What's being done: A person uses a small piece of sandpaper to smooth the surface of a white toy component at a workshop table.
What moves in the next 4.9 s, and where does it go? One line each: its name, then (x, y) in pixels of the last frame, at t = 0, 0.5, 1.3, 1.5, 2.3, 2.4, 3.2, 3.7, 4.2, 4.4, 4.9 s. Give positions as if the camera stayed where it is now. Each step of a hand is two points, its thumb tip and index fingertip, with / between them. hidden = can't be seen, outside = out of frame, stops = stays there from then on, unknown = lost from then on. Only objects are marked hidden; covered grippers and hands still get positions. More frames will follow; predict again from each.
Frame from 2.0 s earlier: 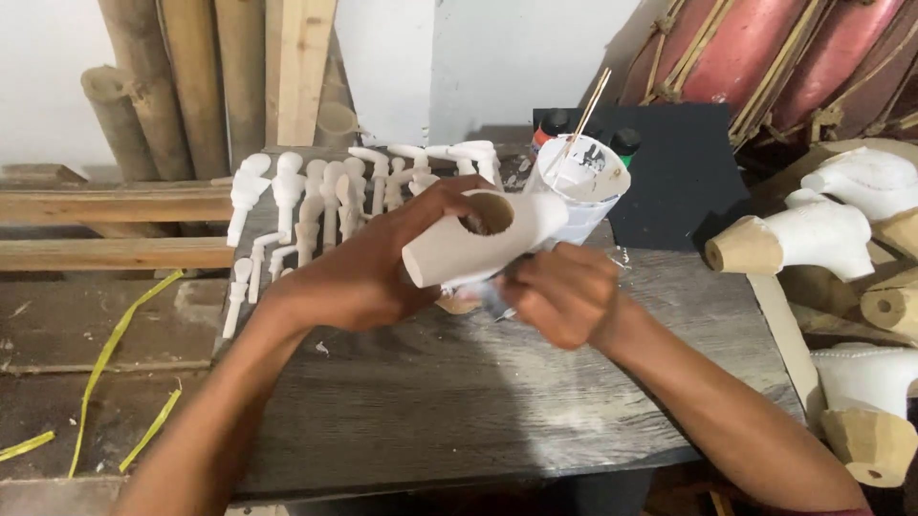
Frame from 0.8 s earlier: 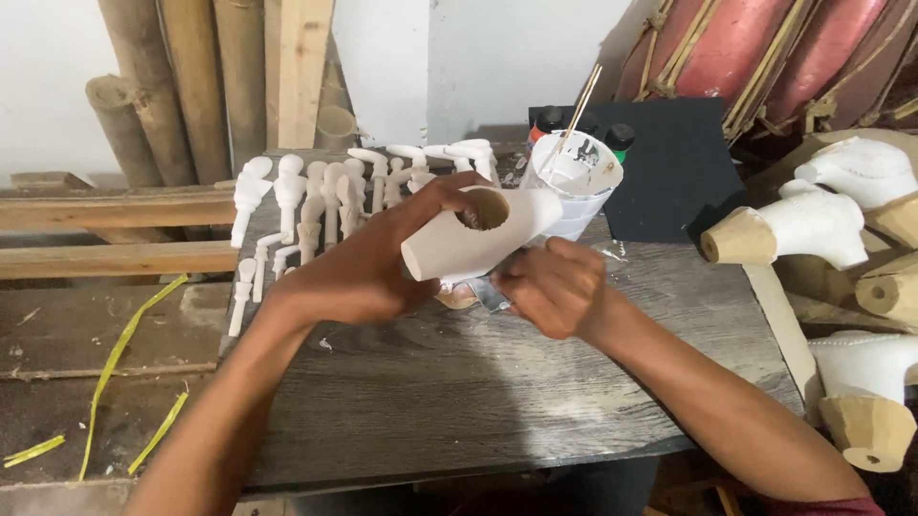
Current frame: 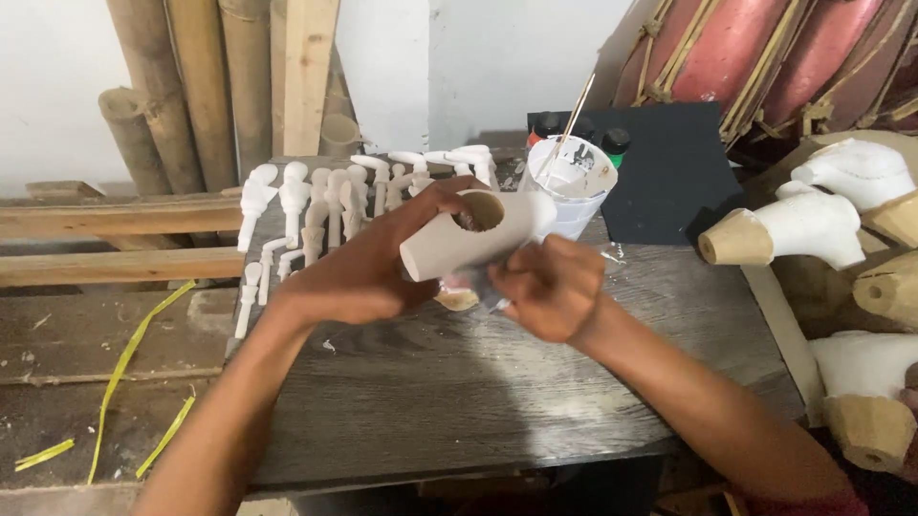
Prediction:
small gray sandpaper piece: (488, 290) (495, 281) (501, 287) (497, 295) (518, 277) (504, 287) (506, 284) (505, 278) (495, 295) (511, 281) (507, 283)
left hand: (436, 294)/(483, 213) (436, 292)/(484, 213) (454, 298)/(486, 221) (446, 299)/(482, 224) (452, 296)/(483, 205) (445, 297)/(483, 218) stops
right hand: (477, 272)/(504, 286) (507, 268)/(509, 277) (515, 265)/(520, 277) (513, 278)/(517, 285) (514, 269)/(526, 280) (519, 285)/(521, 291) (521, 266)/(526, 280) (516, 271)/(521, 275) (517, 276)/(515, 285) (502, 269)/(518, 274) (519, 257)/(536, 276)

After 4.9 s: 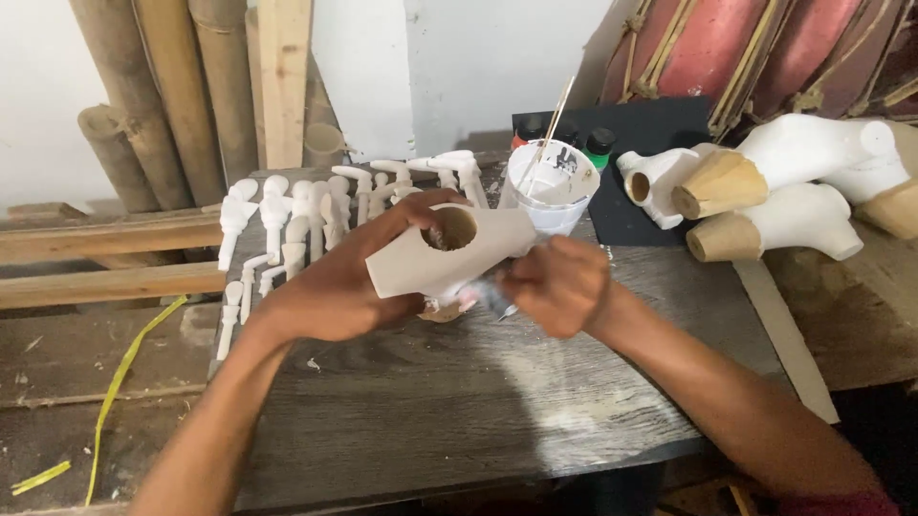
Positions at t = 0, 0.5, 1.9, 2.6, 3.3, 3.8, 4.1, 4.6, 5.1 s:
small gray sandpaper piece: (492, 295) (486, 307) (476, 309) (487, 299) (490, 307) (488, 291) (492, 294) (480, 305) (494, 290)
left hand: (423, 310)/(457, 231) (419, 305)/(447, 245) (422, 311)/(457, 230) (421, 308)/(457, 240) (434, 302)/(456, 203) (424, 308)/(448, 208) stops
right hand: (503, 269)/(522, 287) (505, 280)/(508, 293) (494, 286)/(507, 298) (498, 280)/(509, 295) (503, 280)/(517, 300) (505, 281)/(512, 290) (507, 276)/(515, 291) (501, 287)/(511, 303) (480, 280)/(513, 290)

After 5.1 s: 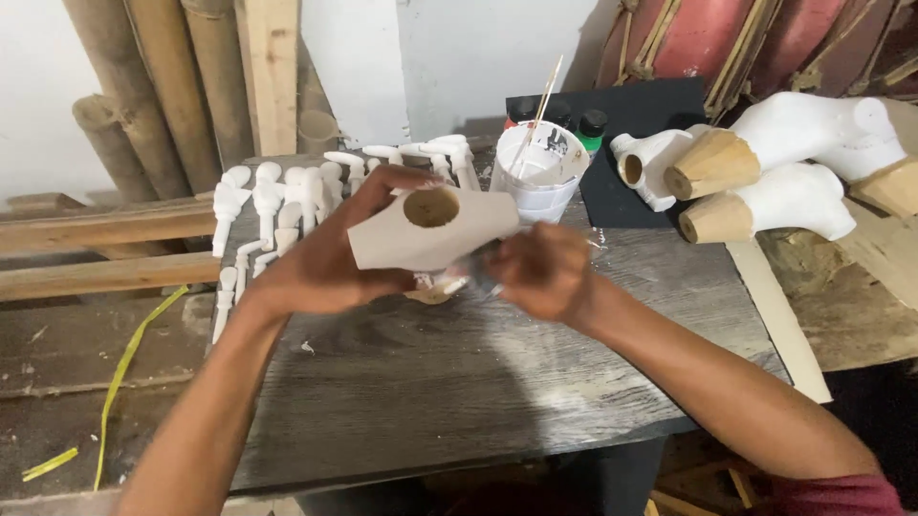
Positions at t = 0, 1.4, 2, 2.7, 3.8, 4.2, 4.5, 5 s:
left hand: (412, 295)/(430, 192) (416, 289)/(430, 185) (412, 289)/(431, 189) (419, 284)/(428, 183) (435, 291)/(434, 193) (440, 290)/(429, 188) stops
right hand: (465, 260)/(498, 269) (491, 253)/(488, 266) (485, 275)/(496, 270) (488, 252)/(496, 263) (467, 269)/(492, 262) (462, 277)/(479, 270) (479, 279)/(487, 249) (477, 264)/(491, 275)

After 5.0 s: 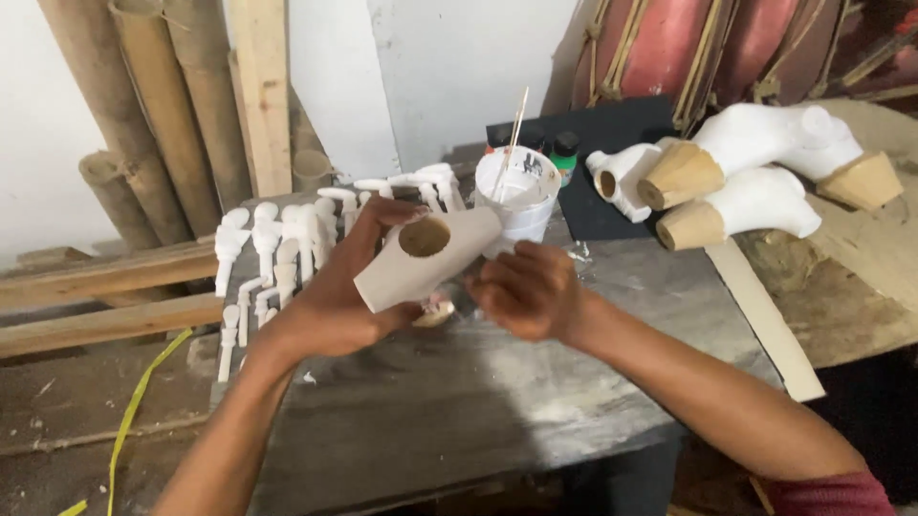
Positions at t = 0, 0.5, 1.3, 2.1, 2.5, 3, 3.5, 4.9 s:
small gray sandpaper piece: (463, 295) (445, 301) (427, 309) (480, 266) (502, 252) (488, 264) (443, 294) (539, 244)
right hand: (466, 283)/(480, 292) (476, 292)/(475, 291) (458, 286)/(463, 298) (467, 267)/(489, 273) (476, 256)/(520, 251) (452, 262)/(478, 257) (420, 274)/(447, 284) (506, 250)/(543, 227)

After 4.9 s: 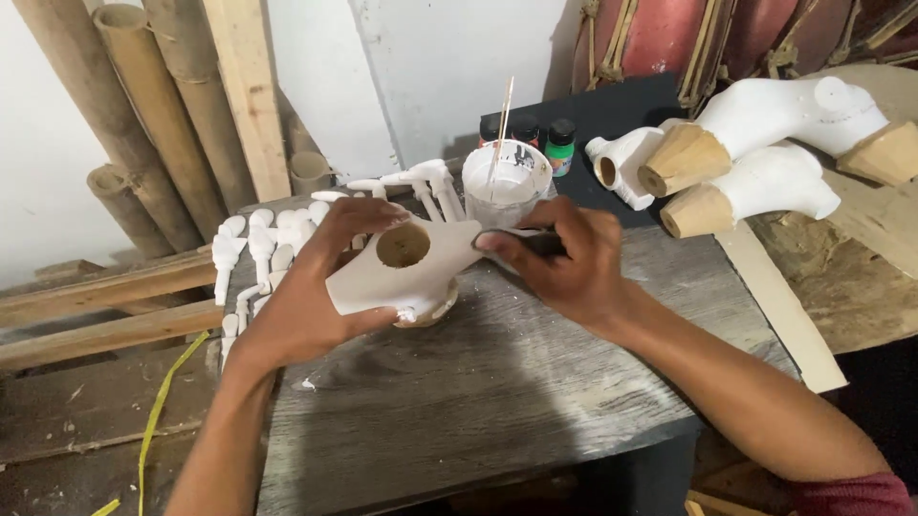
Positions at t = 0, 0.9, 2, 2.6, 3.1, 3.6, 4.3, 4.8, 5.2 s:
white wooden puppet torso: (407, 272) (406, 262) (377, 253) stops
small gray sandpaper piece: (519, 245) (499, 273) (408, 275) (405, 285) (401, 289) (401, 288) (418, 249) (415, 262) (405, 261)
left hand: (403, 308)/(403, 223) (410, 294)/(410, 226) (368, 297)/(372, 202) (370, 295)/(375, 207) (385, 304)/(383, 217) (378, 296)/(381, 210) (373, 292)/(376, 206) stops
right hand: (484, 253)/(524, 226) (463, 282)/(466, 231) (407, 282)/(403, 240) (401, 283)/(404, 254) (400, 280)/(398, 271) (402, 279)/(405, 262) (402, 269)/(416, 241) (406, 267)/(403, 255) (397, 276)/(402, 243)

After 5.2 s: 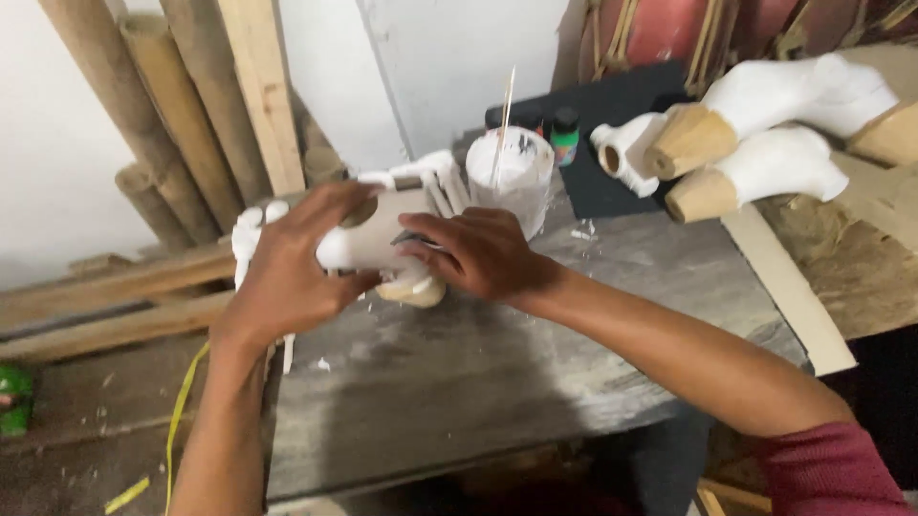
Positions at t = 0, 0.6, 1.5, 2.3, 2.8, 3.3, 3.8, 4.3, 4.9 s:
white wooden puppet torso: (384, 236) (390, 239) (395, 239) (400, 236) (399, 229) (407, 232) stops
small gray sandpaper piece: (412, 241) (408, 269) (501, 210) (489, 225) (470, 233) (456, 209) (431, 228) (434, 227) (499, 199)
left hand: (383, 274)/(381, 191) (389, 276)/(388, 199) (377, 285)/(384, 208) (404, 256)/(394, 194) (403, 258)/(380, 186) (405, 251)/(392, 193) (406, 251)/(392, 191) (406, 250)/(393, 189) (430, 236)/(392, 201)
right hand: (405, 256)/(408, 223) (407, 261)/(404, 242) (482, 218)/(493, 194) (481, 229)/(488, 211) (454, 243)/(461, 217) (438, 209)/(442, 192) (429, 223)/(427, 207) (436, 222)/(438, 205) (489, 189)/(496, 177)

